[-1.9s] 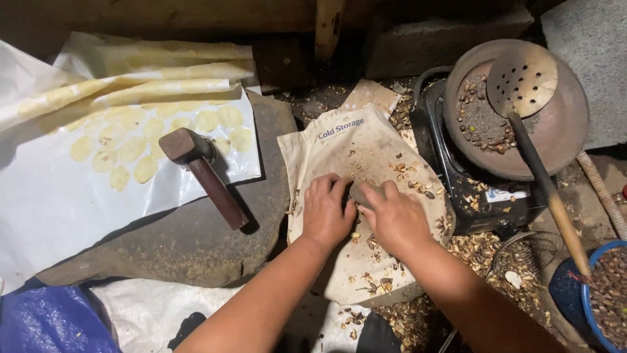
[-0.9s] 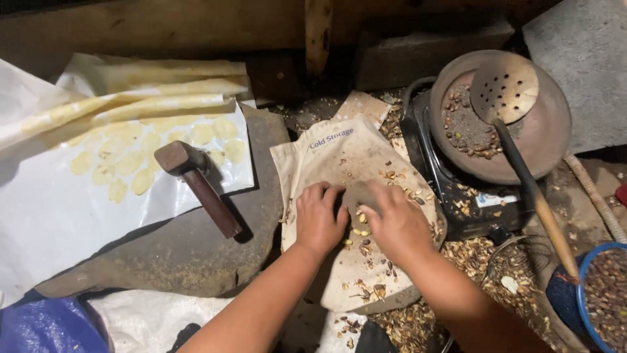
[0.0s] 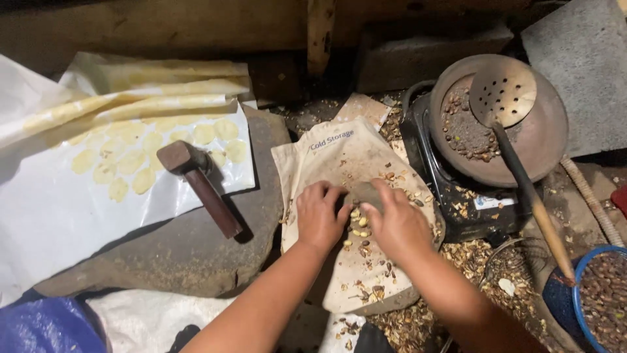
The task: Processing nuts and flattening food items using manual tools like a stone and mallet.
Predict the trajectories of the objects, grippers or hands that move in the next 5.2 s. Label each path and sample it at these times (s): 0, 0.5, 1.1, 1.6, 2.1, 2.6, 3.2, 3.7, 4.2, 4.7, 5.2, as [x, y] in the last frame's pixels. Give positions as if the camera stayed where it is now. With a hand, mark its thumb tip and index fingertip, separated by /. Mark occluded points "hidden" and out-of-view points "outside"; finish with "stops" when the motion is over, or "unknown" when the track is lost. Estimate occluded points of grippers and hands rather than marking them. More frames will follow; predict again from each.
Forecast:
rounded grey stone: [366, 196] [361, 201] [373, 194] [365, 193] [367, 205] [366, 191] [396, 185] stops
handful of pale shelled kernels: [359, 225] [359, 225] [359, 225] [359, 225] [359, 225] [359, 225] [359, 225] [359, 225] [359, 225] [358, 225] [350, 240]
left hand: [350, 208]/[345, 195] [341, 206]/[341, 195] [348, 202]/[346, 198] [337, 207]/[337, 197] [346, 204]/[343, 198] [343, 206]/[340, 195] [336, 214]/[337, 201] [349, 249]/[351, 247] [350, 250]/[353, 246] [338, 246]/[340, 242] [337, 220]/[352, 223]
right hand: [366, 205]/[373, 182] [358, 213]/[362, 194] [372, 205]/[372, 184] [363, 206]/[364, 182] [371, 217]/[367, 194] [362, 201]/[366, 181] [384, 213]/[379, 204] [365, 233]/[367, 231] [367, 244]/[366, 239] [361, 236]/[361, 233] [358, 210]/[357, 209]

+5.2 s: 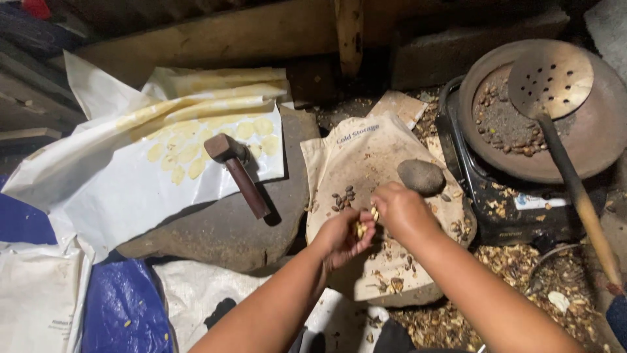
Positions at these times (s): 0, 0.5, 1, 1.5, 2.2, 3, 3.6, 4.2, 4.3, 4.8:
mallet with dark red handle: [234, 168] [234, 168] [234, 168] [234, 168] [234, 168] [234, 164] [271, 163] [283, 188] [273, 171] [247, 133]
white plastic sheet with yellow chips: [157, 157] [157, 157] [157, 157] [157, 157] [157, 157] [157, 157] [104, 162] [83, 156] stops
handful of pale shelled kernels: [362, 227] [359, 227] [343, 241] [347, 256] [347, 250] hidden hidden hidden hidden hidden
left hand: [356, 211]/[371, 215] [362, 221]/[366, 216] [346, 222]/[353, 231] [350, 239]/[360, 241] [341, 226]/[361, 234] [177, 137]/[181, 128] [217, 131]/[223, 129] [237, 137]/[237, 136] [242, 135]/[240, 133] [232, 138]/[226, 137]
right hand: [375, 201]/[376, 201] [392, 209]/[395, 203] [390, 205]/[389, 208] [389, 201]/[373, 179] [351, 242]/[349, 236] [227, 170]/[245, 163] [263, 171]/[282, 172] [274, 194]/[294, 192] [264, 179]/[283, 178] [237, 137]/[262, 134]

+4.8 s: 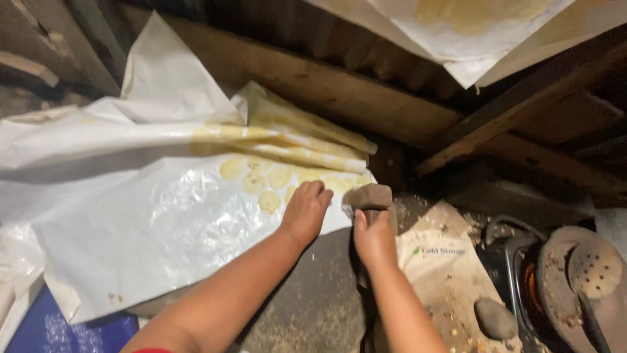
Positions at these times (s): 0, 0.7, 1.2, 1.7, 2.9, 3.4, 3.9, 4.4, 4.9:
mallet with dark red handle: [370, 216] [434, 196] [382, 204] [422, 203] [421, 193] [360, 207] [389, 211] [355, 224] [331, 237]
left hand: [333, 203]/[328, 200] [355, 208]/[351, 201] [322, 201]/[317, 194] [334, 209]/[327, 202] [336, 212]/[330, 205] [287, 213]/[293, 206] [315, 221]/[317, 204] [291, 223]/[298, 216] [283, 230]/[285, 222]
right hand: [357, 215]/[376, 218] [425, 193]/[438, 210] [369, 203]/[388, 209] [401, 196]/[393, 211] [399, 192]/[423, 190] [349, 206]/[369, 206] [365, 201]/[388, 220] [335, 225]/[351, 229] [319, 238]/[344, 235]

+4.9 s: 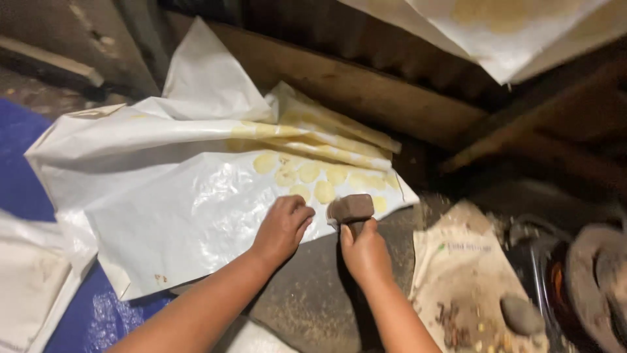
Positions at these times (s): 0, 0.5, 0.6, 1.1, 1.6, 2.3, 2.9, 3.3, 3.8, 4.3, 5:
mallet with dark red handle: [356, 229] [364, 216] [384, 202] [340, 224] [332, 224] [335, 248] [348, 280] [348, 280] [348, 280] [348, 280] [372, 278]
white plastic sheet with yellow chips: [220, 169] [220, 169] [220, 169] [220, 169] [220, 169] [220, 169] [220, 169] [228, 176] [198, 180] [140, 218] [183, 225]
left hand: [310, 221]/[312, 215] [312, 215]/[317, 206] [318, 217]/[319, 195] [285, 215]/[288, 211] [294, 205]/[300, 191] [248, 188]/[233, 166] [210, 84]/[158, 60] [234, 121]/[196, 132] [93, 124]/[91, 142] outside [293, 219]/[289, 176]
right hand: [344, 231]/[368, 229] [347, 217]/[366, 222] [364, 199]/[379, 214] [324, 225]/[344, 229] [321, 230]/[340, 233] [324, 251]/[339, 249] [397, 231]/[386, 247] [383, 208]/[387, 217] [368, 204]/[367, 210] [360, 232]/[360, 224] [358, 286]/[370, 289]

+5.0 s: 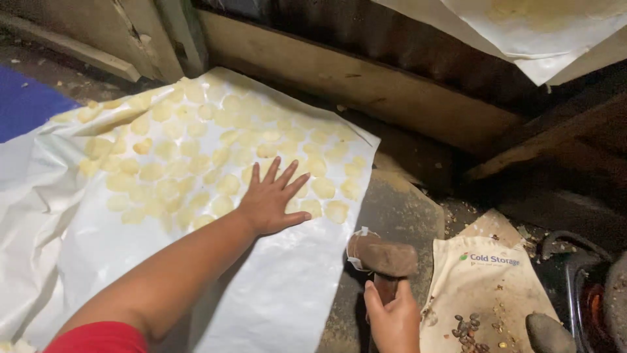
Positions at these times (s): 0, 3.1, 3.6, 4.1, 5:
rounded grey stone: [550, 335] [550, 335] [550, 335] [550, 335] outside
mallet with dark red handle: [384, 282] [334, 240] stops
white plastic sheet with yellow chips: [201, 216] [424, 285] stops
right hand: [370, 289]/[382, 294] outside outside outside/[517, 338] outside

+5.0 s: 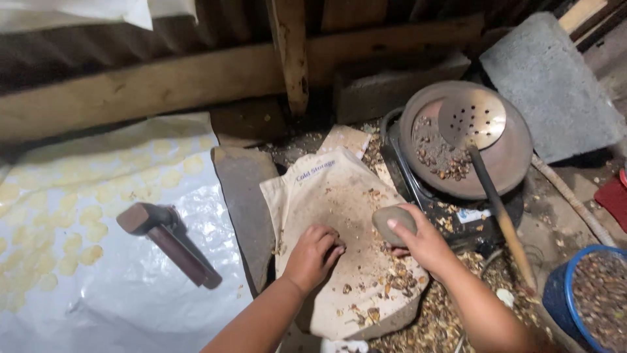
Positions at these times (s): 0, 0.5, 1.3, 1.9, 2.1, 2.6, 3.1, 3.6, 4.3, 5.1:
rounded grey stone: [394, 225] [358, 239] [350, 235] [354, 241] [353, 232] [352, 238] [342, 231] [357, 230] [347, 231] [349, 227]
left hand: [341, 250]/[339, 245] [335, 245]/[336, 238] [338, 244]/[334, 228] [338, 242]/[334, 237] [339, 244]/[336, 232] [330, 241]/[331, 237] [324, 242]/[323, 234] [336, 239]/[330, 234] [323, 236]/[324, 233] [322, 240]/[322, 230]
right hand: [394, 226]/[396, 208] [356, 249]/[356, 220] [348, 243]/[348, 220] [352, 254]/[351, 232] [349, 240]/[353, 217] [346, 252]/[344, 230] [340, 241]/[339, 220] [351, 244]/[351, 218] [341, 243]/[339, 223] [344, 239]/[347, 216]

